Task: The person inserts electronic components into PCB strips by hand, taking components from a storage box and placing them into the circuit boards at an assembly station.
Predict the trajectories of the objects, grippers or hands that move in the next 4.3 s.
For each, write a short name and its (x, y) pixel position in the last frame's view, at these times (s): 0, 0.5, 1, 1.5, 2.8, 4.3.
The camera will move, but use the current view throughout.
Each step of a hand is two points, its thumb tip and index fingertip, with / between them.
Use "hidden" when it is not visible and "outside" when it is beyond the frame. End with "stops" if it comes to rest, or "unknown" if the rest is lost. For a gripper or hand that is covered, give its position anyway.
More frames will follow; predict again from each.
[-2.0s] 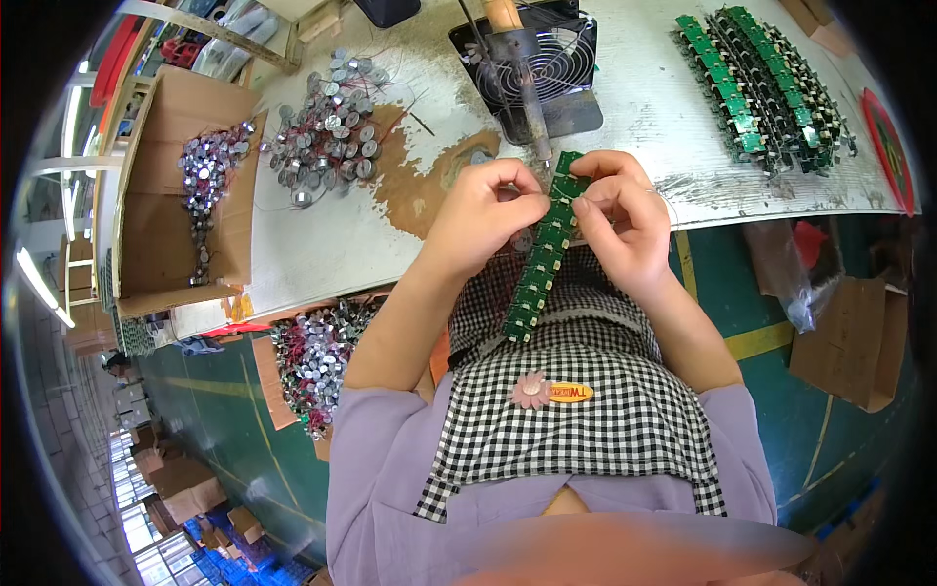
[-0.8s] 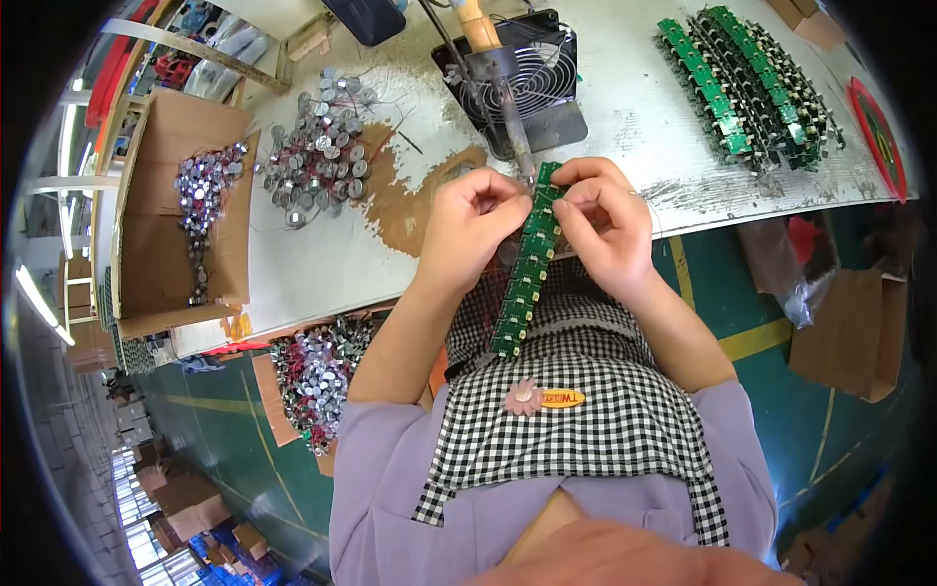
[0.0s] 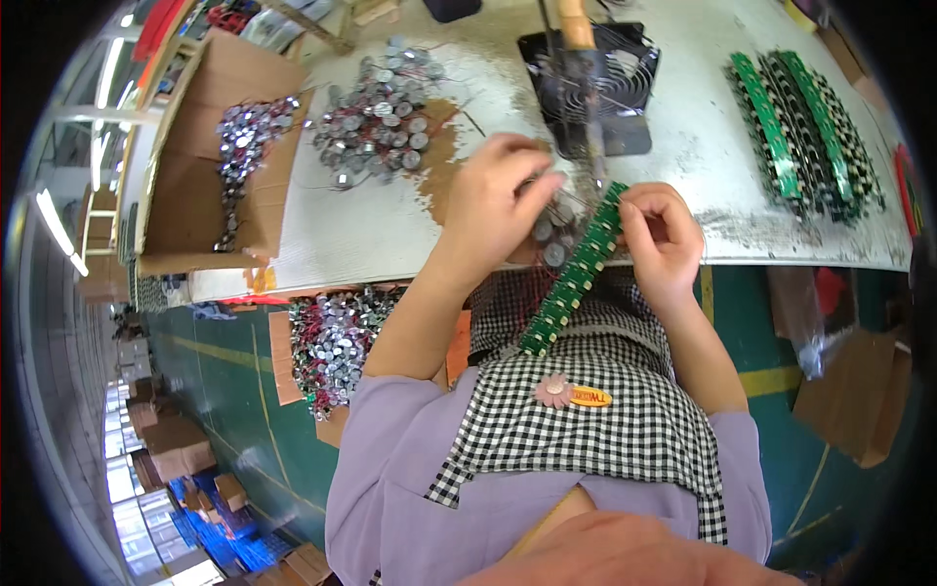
green PCB strip with wired motors: (578, 270) (583, 268) (582, 263) (569, 268) (567, 273) (478, 280)
thin solder wire: hidden hidden hidden (610, 220) (610, 209) (472, 258)
left hand: (554, 180)/(543, 164) (480, 102)/(466, 94) (494, 128)/(497, 124) (571, 210)/(567, 208) (591, 206)/(585, 204) (422, 232)/(435, 229)
right hand: (626, 207)/(630, 210) (632, 200)/(639, 208) (622, 209)/(625, 209) (616, 225)/(623, 226) (611, 217)/(618, 218) (467, 250)/(470, 236)

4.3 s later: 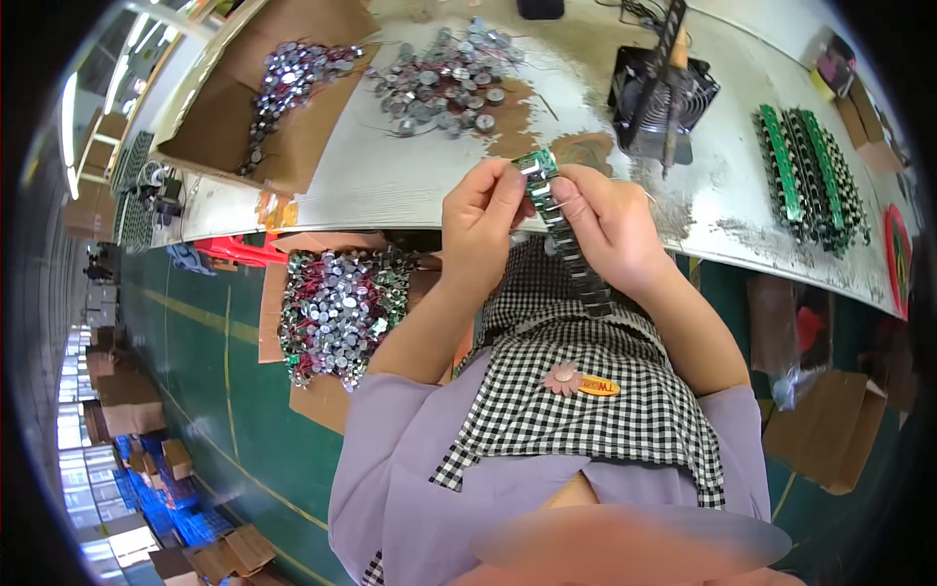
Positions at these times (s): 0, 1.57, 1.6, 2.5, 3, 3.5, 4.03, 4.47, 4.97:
green PCB strip with wired motors: (559, 227) (532, 202) (530, 200) (520, 170) (511, 159) (536, 177) (513, 194) (335, 228) (294, 252)
thin solder wire: (562, 204) hidden hidden hidden hidden hidden (566, 237) (551, 242) (586, 253)
left hand: (515, 173)/(525, 175) (490, 169)/(501, 184) (490, 170)/(502, 184) (491, 155)/(506, 152) (499, 174)/(513, 168) (513, 163)/(523, 173) (490, 183)/(506, 186) (350, 235)/(357, 234) (302, 255)/(303, 251)
right hand: (560, 195)/(564, 185) (544, 168)/(535, 179) (542, 168)/(534, 179) (537, 175)/(545, 184) (528, 146)/(541, 157) (556, 187)/(557, 188) (527, 198)/(526, 191) (523, 215)/(518, 191) (548, 248)/(533, 225)

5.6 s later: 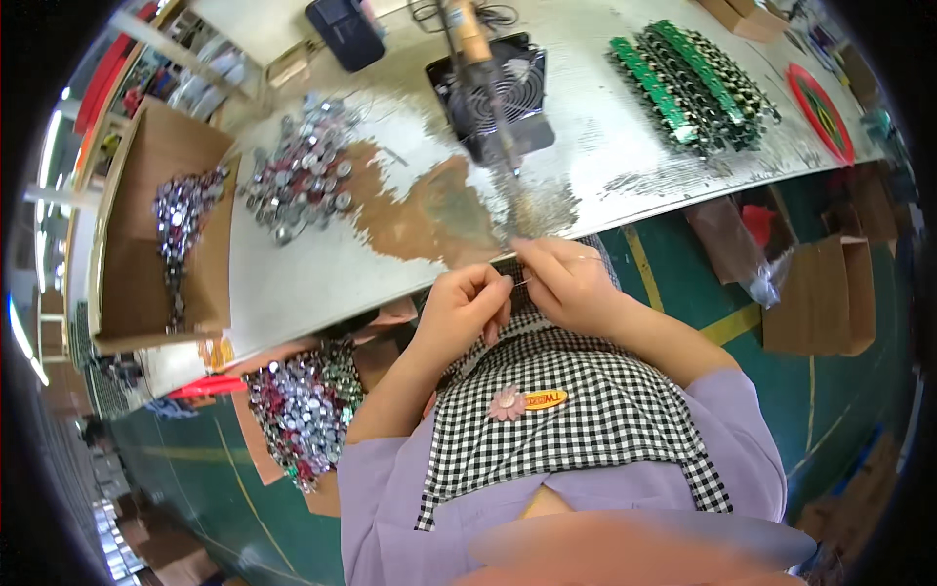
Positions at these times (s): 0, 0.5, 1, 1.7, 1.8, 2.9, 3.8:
green PCB strip: (654, 88) (654, 88) (584, 183) (578, 142) (579, 135) (567, 132) (573, 120)
thin solder wire: (520, 283) hidden hidden hidden hidden (538, 201) (547, 198)
left hand: (506, 280)/(503, 304) (567, 265)/(564, 278) (593, 221)/(600, 233) (343, 159)/(345, 150) (343, 161)/(347, 152) (489, 220)/(489, 219) (509, 197)/(505, 199)
right hand: (531, 272)/(518, 244) (679, 129)/(691, 113) (587, 270)/(619, 234) (584, 205)/(588, 210) (581, 199)/(585, 203) (547, 208)/(555, 206) (555, 201)/(567, 201)

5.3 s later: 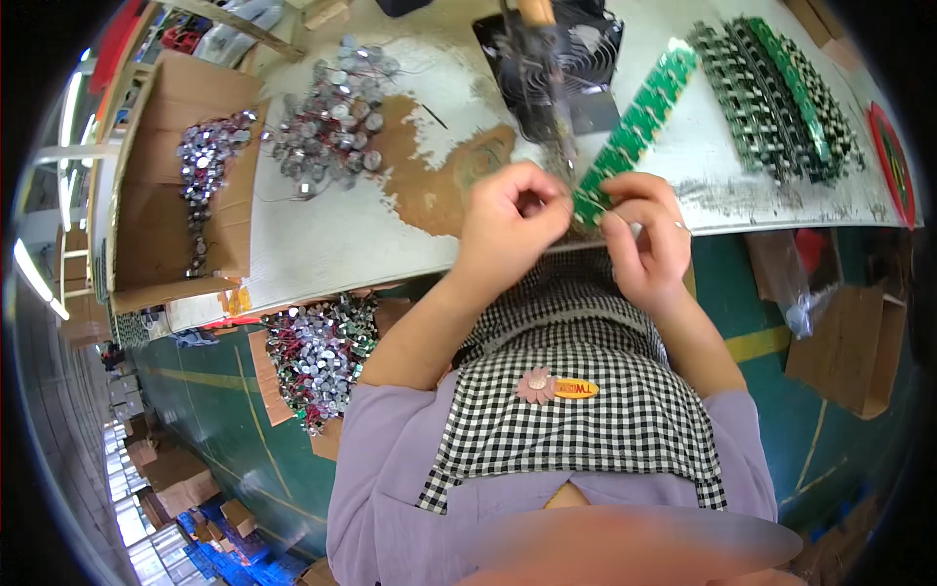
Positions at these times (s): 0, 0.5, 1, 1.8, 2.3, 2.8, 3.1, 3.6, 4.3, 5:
green PCB strip: (635, 129) (641, 148) (640, 145) (620, 138) (623, 143) (629, 138) (625, 126) (626, 138) (621, 136) (623, 167)
thin solder wire: (596, 207) (607, 202) (618, 198) (594, 199) (594, 204) (597, 206) (591, 195) (595, 205) (587, 204) hidden
small silver wired motor: hidden hidden (519, 146) (516, 145) (519, 150) (519, 153) (520, 150) (519, 154) (520, 151) (509, 168)
small silver wired motor: hidden hidden (395, 101) hidden hidden (525, 268) hidden hidden hidden (488, 179)
left hand: (567, 207)/(555, 205) (410, 87)/(407, 66) (382, 70)/(386, 67) (545, 201)/(546, 189) (535, 210)/(536, 208) (558, 199)/(552, 201) (558, 190)/(549, 193) (561, 198)/(554, 197) (560, 199)/(551, 195) (422, 152)/(434, 138)
right hand: (611, 213)/(621, 215) (635, 190)/(633, 199) (626, 206)/(633, 212) (604, 208)/(611, 209) (605, 210)/(612, 215) (606, 210)/(615, 210) (602, 201)/(609, 202) (601, 210)/(613, 210) (591, 209)/(602, 208) (630, 185)/(627, 192)

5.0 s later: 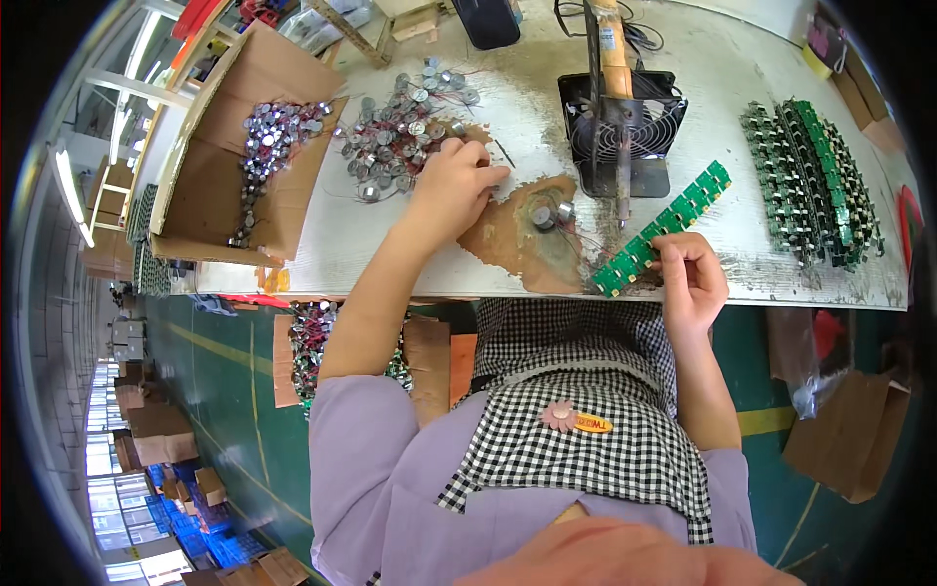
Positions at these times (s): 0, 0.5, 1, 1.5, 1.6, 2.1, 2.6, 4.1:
green PCB strip: (666, 229) (671, 220) (663, 218) (663, 218) (665, 218) (658, 200) (659, 216) (652, 244)
small silver wired motor: hidden (483, 205) (522, 292) hidden hidden hidden hidden hidden
left hand: (485, 180)/(498, 170) (452, 133)/(458, 134) (557, 231)/(562, 229) (596, 252)/(590, 249) (604, 256)/(596, 248) (607, 246)/(601, 242) (610, 253)/(605, 250) (449, 62)/(446, 55)
right hand: (670, 246)/(666, 253) (659, 254)/(664, 258) (648, 267)/(658, 270) (638, 270)/(647, 273) (638, 269)/(648, 270) (634, 261)/(643, 260) (640, 271)/(651, 273) (669, 254)/(668, 265)

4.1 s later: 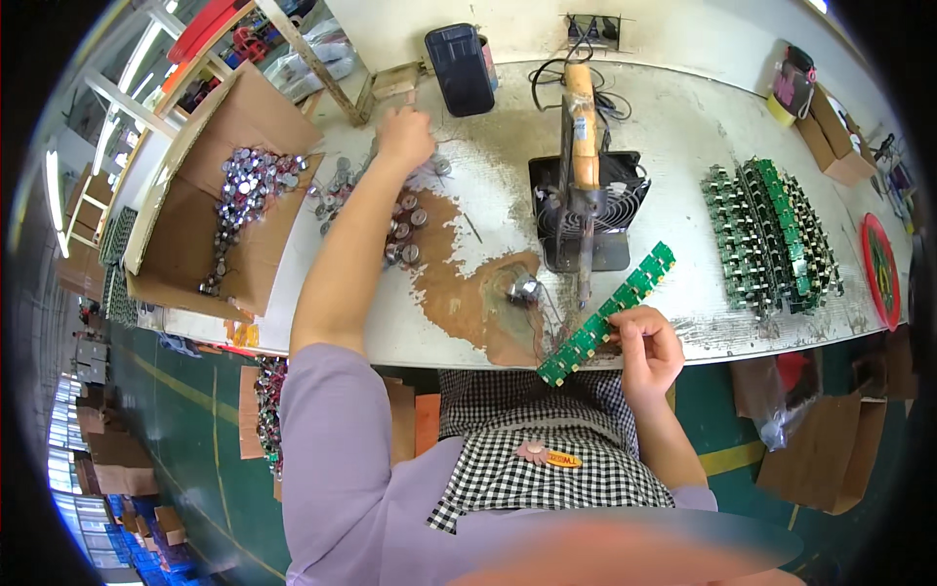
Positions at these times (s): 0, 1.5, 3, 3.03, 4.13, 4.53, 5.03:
green PCB strip: (611, 314) (612, 299) (600, 301) (600, 300) (590, 314) (598, 309) (588, 315)
left hand: (425, 127)/(422, 120) (465, 285)/(459, 283) (564, 320)/(559, 319) (564, 321)/(559, 319) (474, 183)/(479, 169) (474, 180)/(476, 184) (550, 315)/(548, 318)
right hand: (627, 323)/(626, 332) (605, 328)/(610, 330) (595, 336)/(603, 332) (595, 334)/(601, 331) (626, 316)/(621, 320) (606, 327)/(611, 327) (598, 337)/(604, 337)

